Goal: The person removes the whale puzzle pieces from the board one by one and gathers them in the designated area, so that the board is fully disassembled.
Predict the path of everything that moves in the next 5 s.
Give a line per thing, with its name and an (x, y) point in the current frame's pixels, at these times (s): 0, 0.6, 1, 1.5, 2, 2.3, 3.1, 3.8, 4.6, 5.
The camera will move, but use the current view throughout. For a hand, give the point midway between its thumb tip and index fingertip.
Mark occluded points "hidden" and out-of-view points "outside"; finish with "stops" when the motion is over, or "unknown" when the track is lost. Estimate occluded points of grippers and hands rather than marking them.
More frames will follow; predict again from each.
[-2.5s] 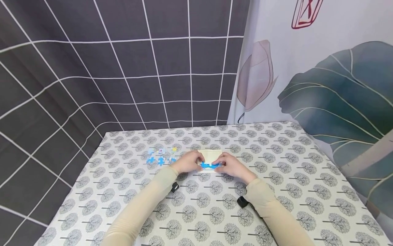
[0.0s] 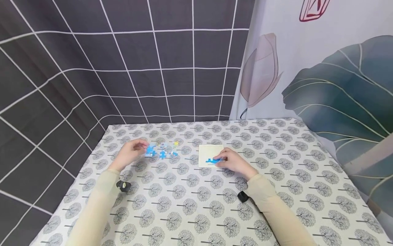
blue corner puzzle piece: (150, 150) (149, 161) (149, 162) (148, 164) stops
left hand: (148, 148) (149, 159) (149, 161) (149, 163) (148, 164) (149, 158) (170, 150) (198, 154) (209, 165) (210, 165)

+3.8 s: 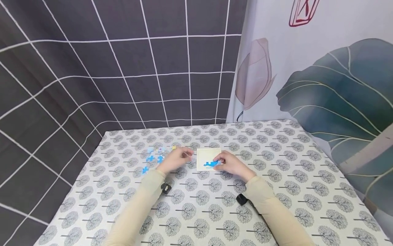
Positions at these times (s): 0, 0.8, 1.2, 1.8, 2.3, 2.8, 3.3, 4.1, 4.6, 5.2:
blue and white puzzle piece: (209, 165) (209, 165) (209, 164) (210, 164) (210, 164) (208, 159) (189, 154) (160, 159) (158, 163) (157, 167)
left hand: (195, 157) (207, 168) (208, 168) (209, 167) (209, 166) (205, 157) (188, 153) (157, 158) (157, 163) (156, 169)

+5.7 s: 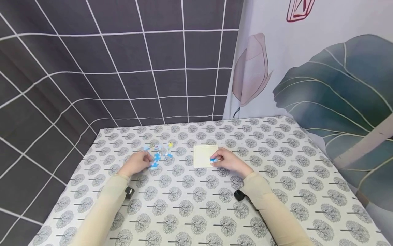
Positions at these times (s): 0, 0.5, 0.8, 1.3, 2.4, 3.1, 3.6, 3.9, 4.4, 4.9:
two-tone blue corner puzzle piece: (214, 161) (214, 161) (214, 161) (214, 161) (214, 160) (215, 160) (210, 158) (200, 156) (181, 156) (167, 160)
left hand: (154, 163) (168, 149) (181, 146) (205, 153) (213, 163) (215, 160) (209, 157) (200, 156) (180, 156) (167, 160)

